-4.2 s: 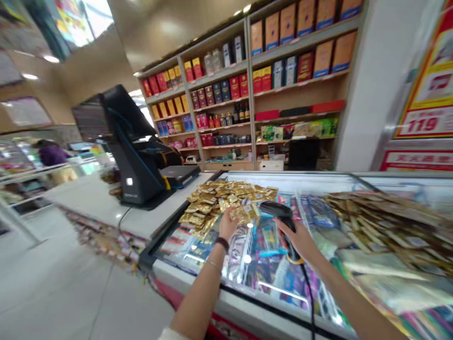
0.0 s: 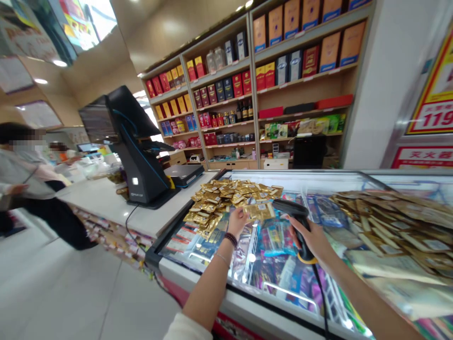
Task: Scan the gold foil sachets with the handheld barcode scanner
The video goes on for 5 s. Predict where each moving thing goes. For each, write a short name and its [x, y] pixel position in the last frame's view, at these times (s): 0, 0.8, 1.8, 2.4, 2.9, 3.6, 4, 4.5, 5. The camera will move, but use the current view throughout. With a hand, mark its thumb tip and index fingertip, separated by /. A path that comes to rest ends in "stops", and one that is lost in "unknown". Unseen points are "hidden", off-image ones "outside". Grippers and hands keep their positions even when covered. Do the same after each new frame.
black and yellow barcode scanner: [297, 220] outside [297, 215] [297, 216] [294, 218] [280, 223] [280, 223] [338, 213] outside
gold foil sachet: [258, 212] [394, 201] hidden hidden hidden hidden hidden hidden hidden
gold foil sachet: hidden hidden [241, 203] [247, 212] [256, 208] [250, 211] [249, 212] [281, 213] [393, 198]
left hand: [255, 209]/[248, 211] [390, 206]/[372, 191] [244, 208]/[243, 198] [249, 212]/[245, 209] [244, 201]/[244, 206] [236, 198]/[241, 196] [236, 197]/[239, 196] [265, 207]/[266, 203] [375, 182]/[370, 179]
right hand: [287, 217]/[292, 230] outside [286, 210]/[291, 216] [287, 211]/[292, 217] [283, 214]/[290, 227] [271, 227]/[282, 240] [273, 227]/[282, 241] [331, 208]/[330, 223] outside/[444, 231]

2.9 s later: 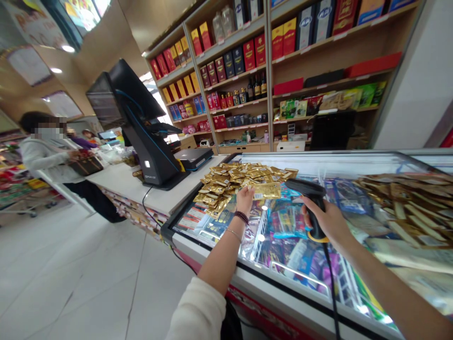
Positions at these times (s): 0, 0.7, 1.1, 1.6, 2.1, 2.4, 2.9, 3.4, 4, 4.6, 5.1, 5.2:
black and yellow barcode scanner: [311, 201] [294, 206] [294, 206] [369, 197] outside outside [305, 196] [308, 209] [301, 209] [297, 206] stops
gold foil sachet: [267, 191] [261, 194] [260, 195] [295, 196] [451, 179] hidden hidden hidden hidden hidden hidden hidden
gold foil sachet: hidden hidden hidden [254, 187] [254, 187] [254, 187] [257, 191] [266, 197] [263, 186] [261, 181] stops
left hand: [255, 184]/[254, 189] [246, 180]/[251, 179] [246, 180]/[249, 179] [278, 190]/[278, 186] [428, 159]/[418, 157] [326, 176]/[323, 171] [255, 196]/[255, 188] [262, 198]/[256, 190] [255, 190]/[255, 186] [256, 183]/[256, 181] stops
right hand: [298, 197]/[305, 211] [284, 209]/[296, 223] [286, 210]/[296, 224] [361, 190]/[356, 208] outside outside/[441, 209] [296, 190]/[296, 196] [297, 201]/[298, 207] [289, 205]/[293, 212] [286, 209]/[294, 224] stops

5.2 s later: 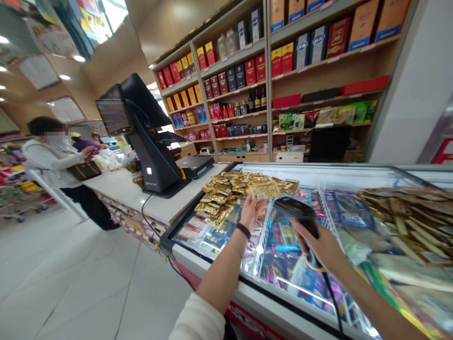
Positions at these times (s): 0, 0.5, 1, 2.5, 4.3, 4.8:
black and yellow barcode scanner: [301, 217] [389, 223] outside [315, 214] [329, 210] outside
gold foil sachet: [265, 192] [314, 199] [431, 194] hidden hidden hidden
gold foil sachet: hidden hidden hidden [268, 205] hidden [419, 208]
left hand: [256, 195]/[256, 189] [300, 200]/[300, 194] [402, 186]/[399, 187] [272, 207]/[274, 204] unknown
right hand: [292, 222]/[299, 236] [385, 212]/[369, 231] outside/[440, 237] [306, 209]/[306, 214] [319, 209]/[318, 224] outside/[451, 236]

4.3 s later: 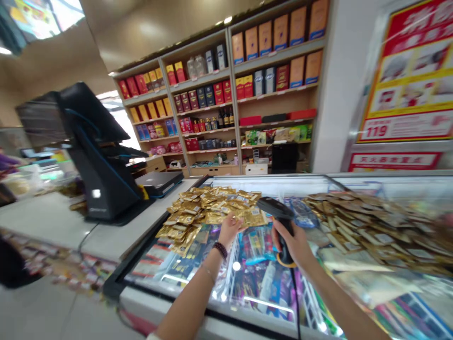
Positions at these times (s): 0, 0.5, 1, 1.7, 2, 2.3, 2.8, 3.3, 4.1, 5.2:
black and yellow barcode scanner: [280, 220] [370, 221] [328, 210] [282, 220] [280, 223] [276, 226] [274, 226] [274, 227] [264, 225] [285, 219]
gold foil sachet: hidden hidden hidden hidden hidden hidden [232, 213] [238, 217] [233, 205] [252, 203]
gold foil sachet: hidden hidden hidden [240, 218] [241, 220] [242, 226] [230, 229] stops
right hand: [272, 220]/[274, 234] [361, 214]/[353, 230] [319, 206]/[316, 212] [273, 216]/[276, 220] [271, 220]/[274, 224] [267, 222]/[271, 228] [265, 223]/[270, 230] [265, 224]/[269, 230] [257, 233]/[265, 247] [281, 223]/[283, 239]

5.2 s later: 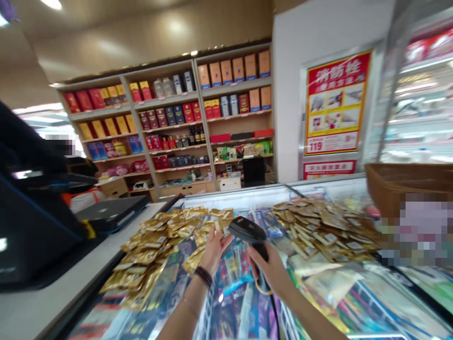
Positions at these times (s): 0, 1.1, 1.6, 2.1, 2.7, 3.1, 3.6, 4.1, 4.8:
black and yellow barcode scanner: [251, 238] [289, 215] [233, 246] [231, 246] [230, 249] [244, 243] [359, 229] [353, 222] [233, 240]
gold foil sachet: [195, 259] [195, 259] [199, 252] [193, 252] [192, 252] [208, 252] [284, 226] hidden hidden
left hand: [222, 225]/[221, 221] [204, 233]/[203, 225] [207, 260]/[199, 251] [199, 250]/[194, 242] [197, 249]/[192, 242] [207, 250]/[203, 242] [275, 221]/[264, 217] unknown
right hand: [247, 244]/[252, 261] [281, 213]/[282, 217] [224, 244]/[228, 248] [223, 253]/[234, 265] [223, 257]/[234, 270] [236, 245]/[244, 259] [344, 219]/[352, 234] [338, 216]/[347, 227] [223, 240]/[233, 247]

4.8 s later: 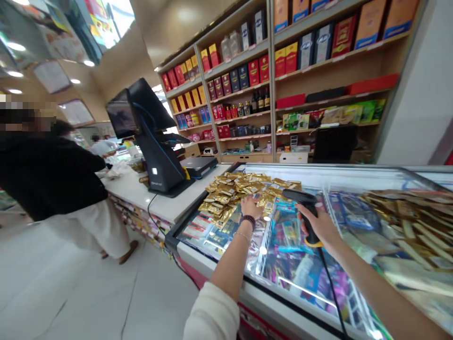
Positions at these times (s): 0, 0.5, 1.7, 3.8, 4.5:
black and yellow barcode scanner: [306, 209] [297, 214] [304, 214] hidden [323, 213]
left hand: [263, 208]/[259, 203] [259, 199]/[256, 198] [263, 199]/[260, 198] [245, 204]/[236, 194] [266, 205]/[265, 199]
right hand: [294, 205]/[302, 215] [289, 218]/[301, 232] [296, 218]/[307, 233] unknown

